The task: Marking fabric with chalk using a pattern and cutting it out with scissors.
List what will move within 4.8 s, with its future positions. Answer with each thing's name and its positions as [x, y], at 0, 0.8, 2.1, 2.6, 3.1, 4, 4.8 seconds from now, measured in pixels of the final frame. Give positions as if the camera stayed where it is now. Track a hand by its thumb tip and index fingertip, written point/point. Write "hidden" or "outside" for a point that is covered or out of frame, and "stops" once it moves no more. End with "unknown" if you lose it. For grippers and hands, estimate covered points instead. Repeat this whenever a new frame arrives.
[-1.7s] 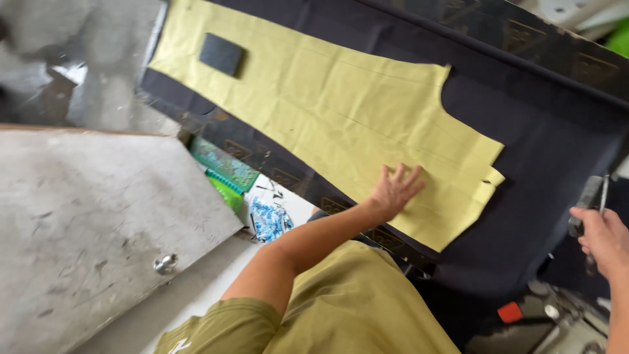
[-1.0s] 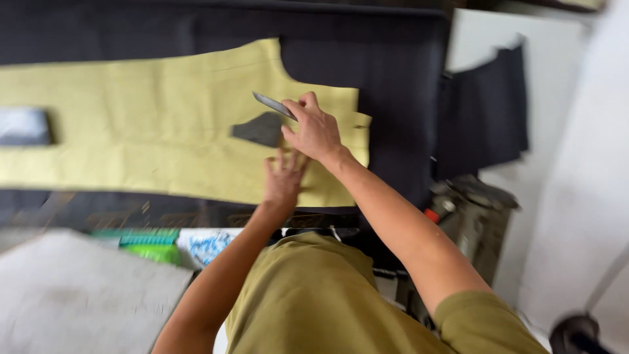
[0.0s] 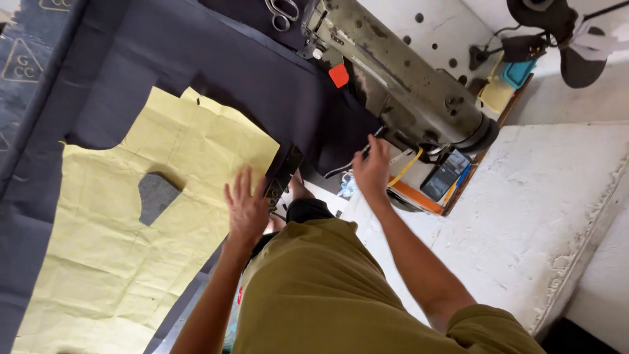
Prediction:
long black ruler: hidden hidden [223, 152] [223, 154] [217, 149] [212, 122] [204, 132]
red tailor's chalk: [339, 76] [339, 76] [339, 76] [339, 76] [339, 76] [334, 88] [222, 104]
left hand: [266, 202]/[263, 177] [243, 269]/[240, 256] [219, 178]/[202, 161] [239, 164]/[213, 137] [236, 152]/[199, 130] [209, 116]/[175, 105] [188, 96]/[192, 100]
right hand: [356, 151]/[366, 133] [359, 72]/[361, 79] [265, 166]/[258, 151] [311, 160]/[303, 143] [324, 98]/[321, 74] [333, 89]/[334, 82] [208, 111]/[208, 110]

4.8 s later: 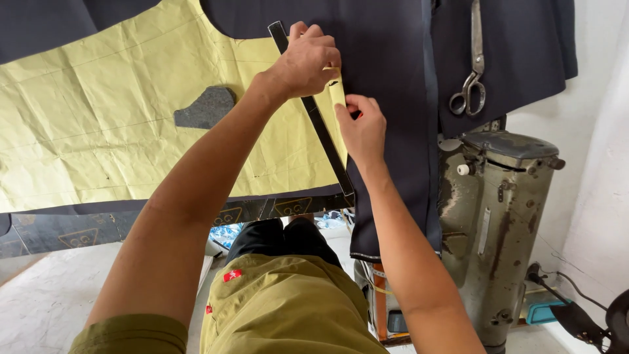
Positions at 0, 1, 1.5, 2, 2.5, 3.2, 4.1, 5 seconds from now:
long black ruler: [312, 108] [312, 108] [310, 107] [314, 110] [313, 126] [320, 126] [336, 119] [335, 116]
red tailor's chalk: [358, 115] [343, 80] hidden hidden hidden hidden [366, 209] [354, 52]
left hand: [336, 70]/[334, 76] [331, 67]/[329, 69] [301, 71]/[296, 43] [319, 124]/[306, 86] [319, 154]/[312, 120] [333, 163]/[322, 123] [341, 152]/[339, 94] [340, 149]/[336, 90]
right hand: [341, 107]/[340, 104] [326, 80]/[337, 90] [346, 137]/[354, 132] [338, 191]/[350, 178] [330, 226]/[337, 222] [332, 223]/[323, 230] [364, 208]/[362, 198] [357, 56]/[358, 59]

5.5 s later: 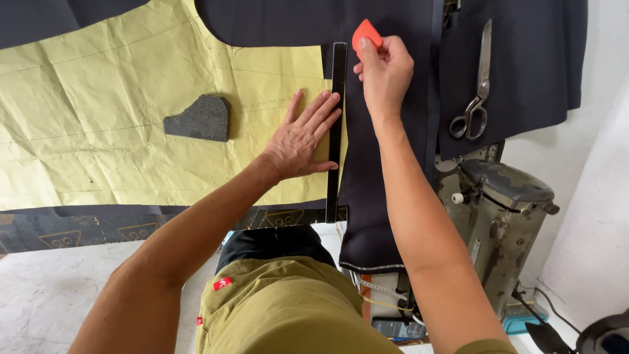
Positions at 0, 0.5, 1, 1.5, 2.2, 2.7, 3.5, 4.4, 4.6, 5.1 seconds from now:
long black ruler: [336, 133] [337, 134] [337, 136] [337, 139] [337, 136] [336, 132] [336, 137] [337, 101] stops
red tailor's chalk: [367, 36] [361, 159] [357, 134] [352, 173] [358, 191] [356, 148] [367, 196] [363, 139] [361, 139] [355, 110]
left hand: [337, 169]/[340, 109] [337, 175]/[341, 110] [337, 176]/[340, 110] [339, 175]/[341, 110] [339, 175]/[342, 109] [338, 175]/[341, 109] [340, 176]/[341, 113] [352, 138]/[340, 70] [342, 155]/[339, 96] [344, 155]/[341, 94]
right hand: [364, 45]/[365, 56] [360, 162]/[361, 158] [353, 139]/[356, 136] [351, 174]/[355, 180] [356, 195]/[362, 202] [351, 148]/[355, 154] [364, 195]/[367, 193] [362, 143]/[364, 139] [360, 145]/[362, 140] [355, 115]/[361, 122]

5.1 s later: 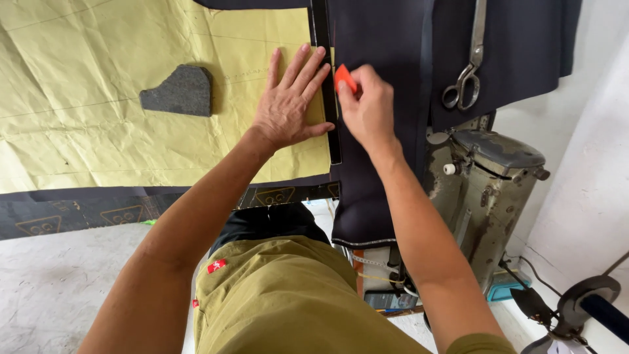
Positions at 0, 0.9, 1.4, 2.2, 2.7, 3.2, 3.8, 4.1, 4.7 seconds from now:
long black ruler: [327, 71] [334, 106] [320, 129] [190, 47] [230, 47] [236, 42] [231, 39] stops
red tailor's chalk: [345, 80] [349, 116] [318, 236] [278, 83] [266, 10] outside outside outside [275, 11]
left hand: [334, 129]/[330, 63] [322, 170]/[340, 115] [316, 192]/[328, 144] [202, 75]/[152, 47] [262, 57]/[193, 36] [269, 45]/[196, 32] [265, 37]/[194, 30] [268, 35]/[193, 29] [273, 33]/[195, 27]
right hand: [345, 85]/[351, 93] [349, 119]/[353, 118] [316, 238]/[318, 232] [275, 82]/[281, 81] [264, 9]/[266, 12] [213, 14]/[212, 8] [201, 3]/[218, 6] [207, 8]/[227, 7] [280, 15]/[303, 16]

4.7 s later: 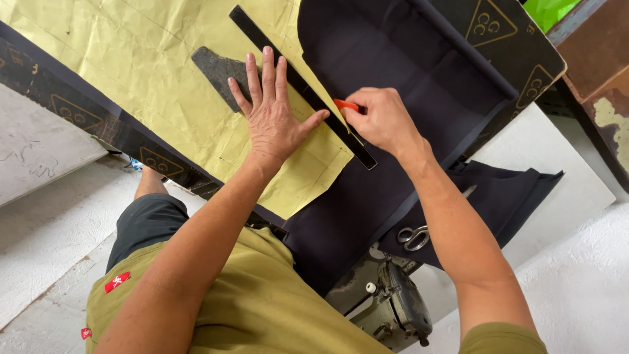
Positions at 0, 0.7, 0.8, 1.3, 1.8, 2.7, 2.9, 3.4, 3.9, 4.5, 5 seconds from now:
long black ruler: [303, 88] [307, 86] [302, 85] [300, 69] [294, 56] [296, 25] [294, 23] [299, 3] [315, 13] [329, 9] [331, 18]
red tailor's chalk: [346, 105] [361, 73] [346, 67] [318, 76] [301, 47] [303, 47] [302, 39] [306, 41] [306, 36] [309, 35] [310, 26]
left hand: [331, 111]/[283, 58] [326, 112]/[277, 56] [318, 108]/[271, 52] [307, 90]/[261, 35] [293, 74]/[255, 9] [290, 62]/outside [288, 63]/outside [286, 36]/outside [289, 33]/outside [295, 26]/outside [292, 27]/outside
right hand: [347, 110]/[361, 126] [363, 73]/[358, 73] [348, 65]/[341, 66] [317, 83]/[318, 92] [298, 56]/[309, 68] [299, 55]/[303, 64] [298, 48]/[299, 55] [300, 48]/[301, 57] [301, 42]/[300, 51] [301, 42]/[300, 48] [302, 31]/[302, 39]

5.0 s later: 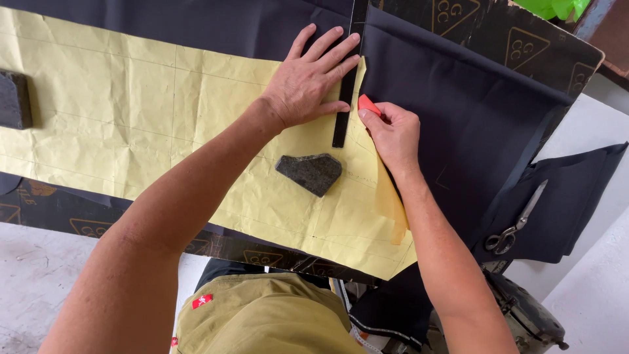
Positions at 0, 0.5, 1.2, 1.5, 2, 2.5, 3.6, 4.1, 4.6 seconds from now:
long black ruler: [350, 67] [351, 68] [352, 64] [352, 57] [356, 38] [449, 150] [570, 352] stops
red tailor's chalk: [368, 105] [370, 90] [376, 63] [397, 8] [356, 286] outside hidden [482, 345] [482, 345]
left hand: [350, 110]/[358, 56] [347, 109]/[358, 51] [344, 108]/[361, 51] [343, 107]/[359, 51] [355, 54]/[340, 28] [411, 209]/[403, 215] [258, 297]/[263, 286] [277, 249]/[288, 236] [283, 273]/[301, 264]
right hand: [362, 112]/[362, 117] [363, 93]/[361, 100] [373, 70]/[367, 77] [399, 18]/[390, 27] [351, 274]/[342, 286] outside/[354, 341] [438, 281]/[453, 287] [381, 256]/[402, 258] [382, 288]/[393, 286]

